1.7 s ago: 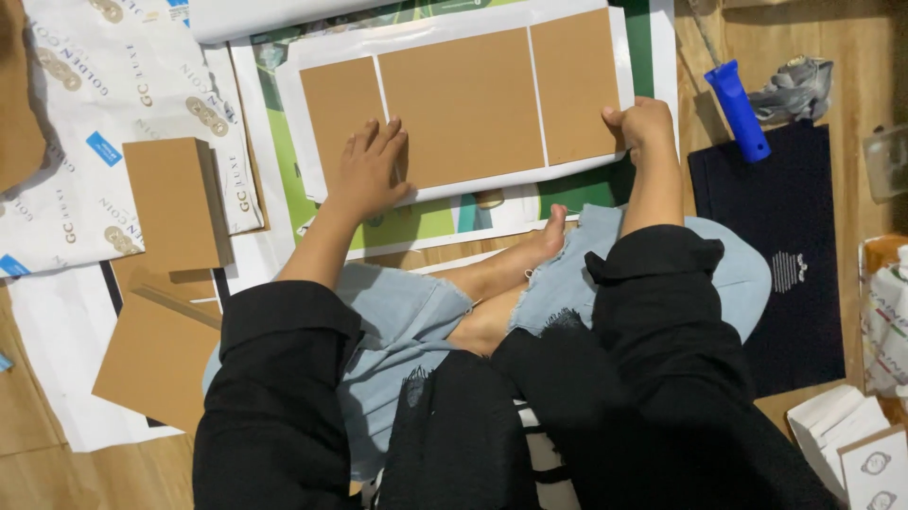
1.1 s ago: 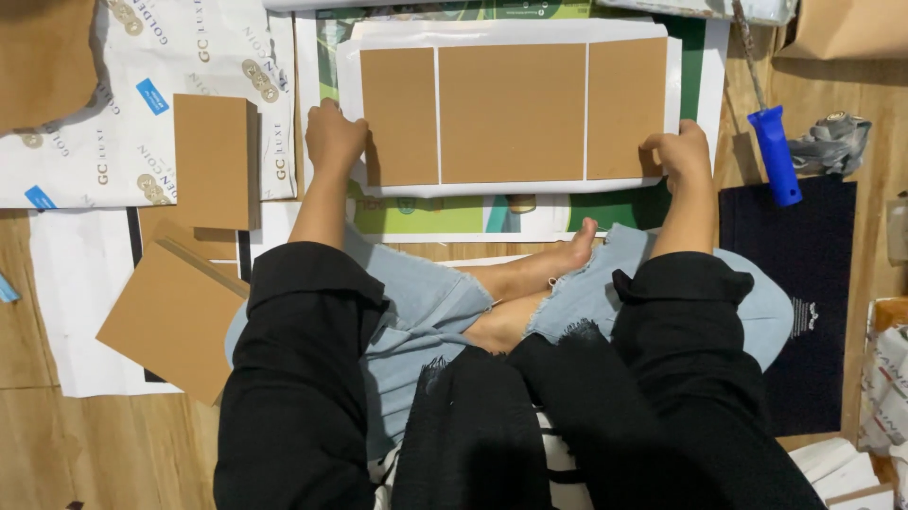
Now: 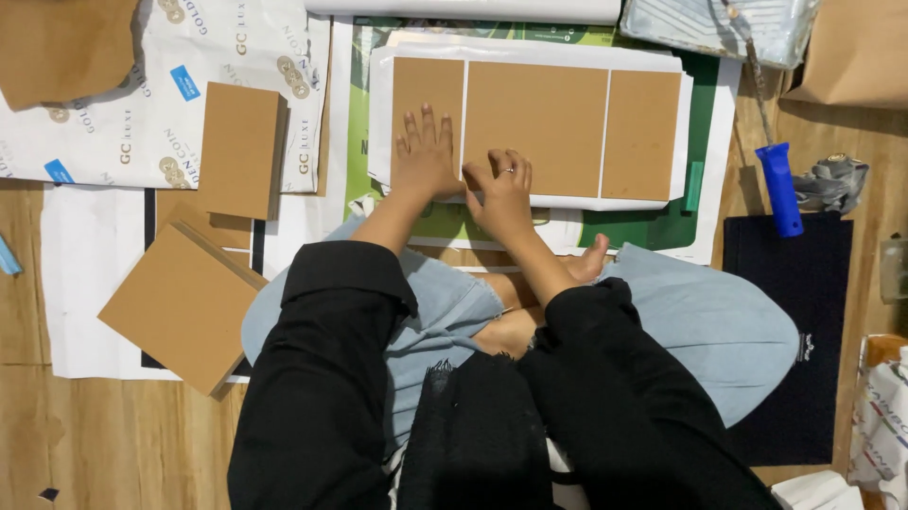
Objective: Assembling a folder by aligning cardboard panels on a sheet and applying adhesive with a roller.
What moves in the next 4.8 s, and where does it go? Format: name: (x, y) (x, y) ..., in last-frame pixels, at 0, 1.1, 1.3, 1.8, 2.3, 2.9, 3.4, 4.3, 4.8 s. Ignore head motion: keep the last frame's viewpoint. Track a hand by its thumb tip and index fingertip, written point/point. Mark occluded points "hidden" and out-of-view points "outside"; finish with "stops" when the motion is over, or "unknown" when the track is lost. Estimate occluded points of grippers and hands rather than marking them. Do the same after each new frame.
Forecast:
left hand: (460, 192)/(444, 119) (463, 178)/(447, 119) (468, 176)/(446, 114) (467, 176)/(444, 114) (409, 138)/(401, 100) (401, 150)/(385, 119) (404, 147)/(387, 119) stops
right hand: (470, 192)/(468, 169) (474, 197)/(464, 170) (478, 196)/(461, 174) (476, 196)/(460, 172) (454, 190)/(457, 169) stops

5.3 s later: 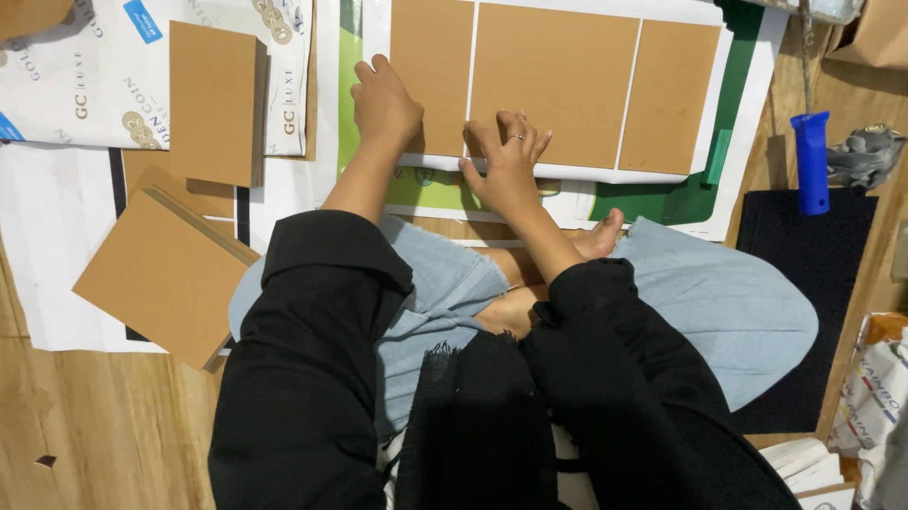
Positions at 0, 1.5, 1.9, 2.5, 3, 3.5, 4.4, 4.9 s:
left hand: (405, 106)/(387, 75) (437, 148)/(446, 78) (456, 156)/(448, 81) (466, 166)/(449, 79) (464, 159)/(450, 81) (462, 167)/(451, 79) (481, 138)/(454, 84) (504, 120)/(515, 95)
right hand: (466, 160)/(466, 131) (483, 18)/(494, 5) (477, 12)/(485, 4) (475, 11)/(484, 3) (476, 9)/(484, 3) (503, 10)/(506, 12) (614, 146)/(644, 138) (604, 126)/(621, 85)

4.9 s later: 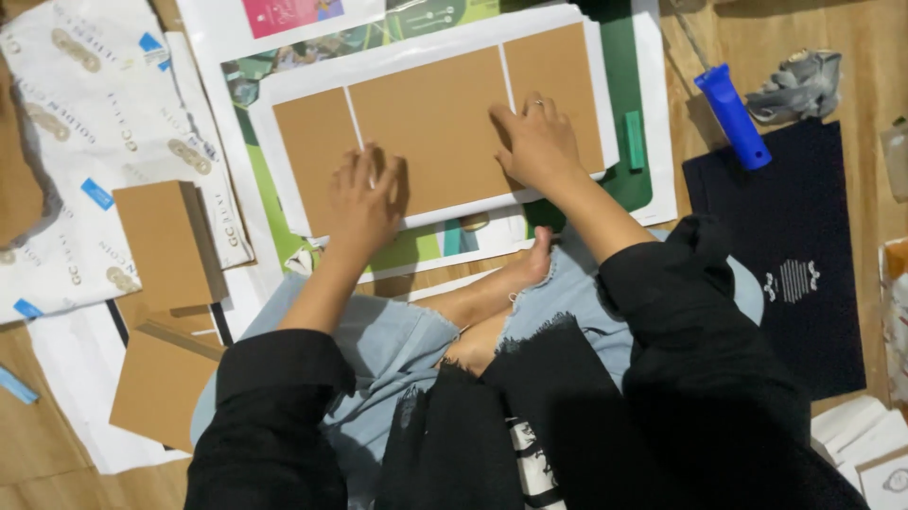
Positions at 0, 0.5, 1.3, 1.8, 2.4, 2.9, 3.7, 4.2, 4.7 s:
left hand: (398, 182)/(396, 159) (337, 171)/(324, 134) (406, 144)/(366, 101) (402, 135)/(365, 97) (399, 129)/(363, 90) (396, 139)/(366, 98) (398, 138)/(364, 106) (325, 175)/(295, 173) (294, 191)/(282, 184)
right hand: (497, 154)/(496, 113) (521, 136)/(530, 97) (418, 132)/(427, 83) (416, 126)/(426, 79) (409, 113)/(421, 64) (457, 55)/(455, 80) (522, 60)/(534, 71) (581, 138)/(614, 123) (585, 138)/(611, 110)

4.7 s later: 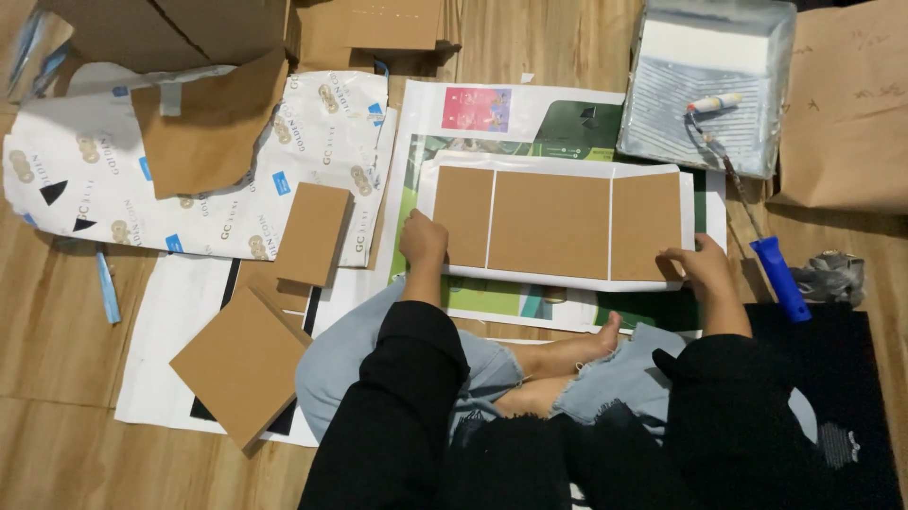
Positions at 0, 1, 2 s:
right hand: (669, 254)/(689, 243) (652, 271)/(672, 248) (649, 262)/(672, 243)

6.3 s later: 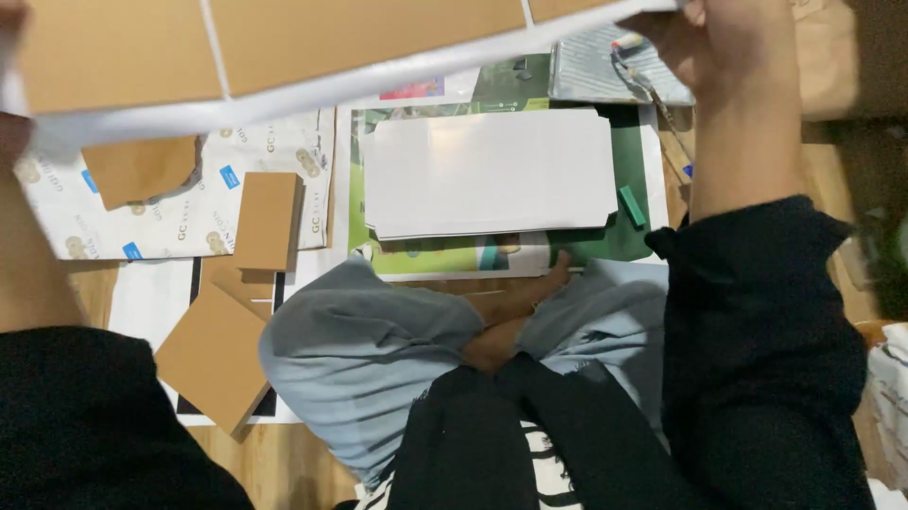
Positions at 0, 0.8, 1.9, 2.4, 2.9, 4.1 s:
white sheet with brown cardboard panels: (369, 7) (490, 192) (452, 94) (286, 26) (286, 26) hidden
narrow brown cardboard panel: (113, 35) (389, 189) (335, 82) hidden hidden hidden
glue roller with blue handle: (687, 164) (687, 164) (687, 164) (687, 164) (687, 164) (702, 92)
left hand: (117, 51)/(110, 19) (359, 195)/(347, 183) (311, 137)/(303, 127) (255, 92)/(231, 91) (335, 201)/(326, 178) (421, 213)/(422, 178)

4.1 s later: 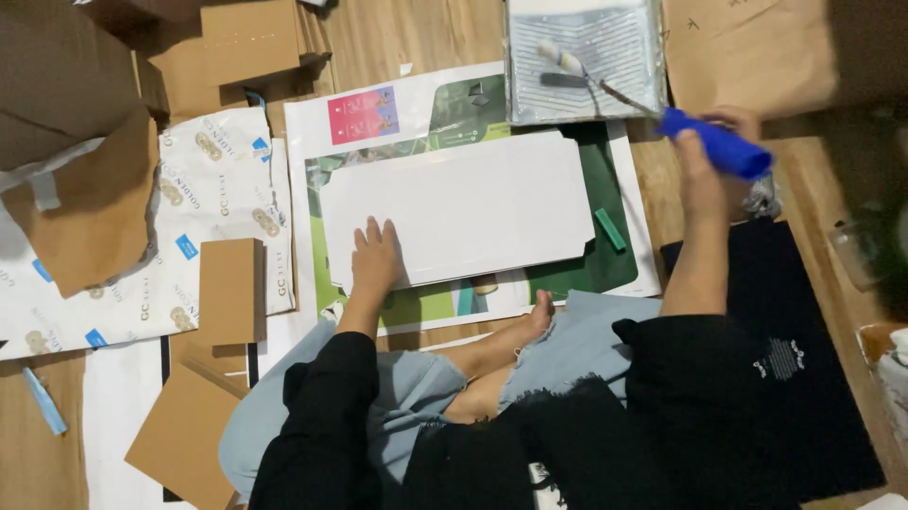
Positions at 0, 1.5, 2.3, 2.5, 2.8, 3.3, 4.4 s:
glue roller with blue handle: (664, 119) (558, 150) (433, 264) (440, 302) (440, 284) (546, 122) (701, 100)
left hand: (388, 260)/(385, 222) (386, 266)/(362, 206) (369, 255)/(363, 213) (369, 264)/(364, 223) (368, 249)/(355, 227) (346, 248)/(331, 247) (347, 261)/(326, 253)
right hand: (684, 137)/(703, 127) (604, 153)/(629, 145) (443, 286)/(459, 287) (443, 300)/(467, 303) (440, 274)/(461, 274) (601, 38)/(614, 38) (774, 22)/(760, 59)

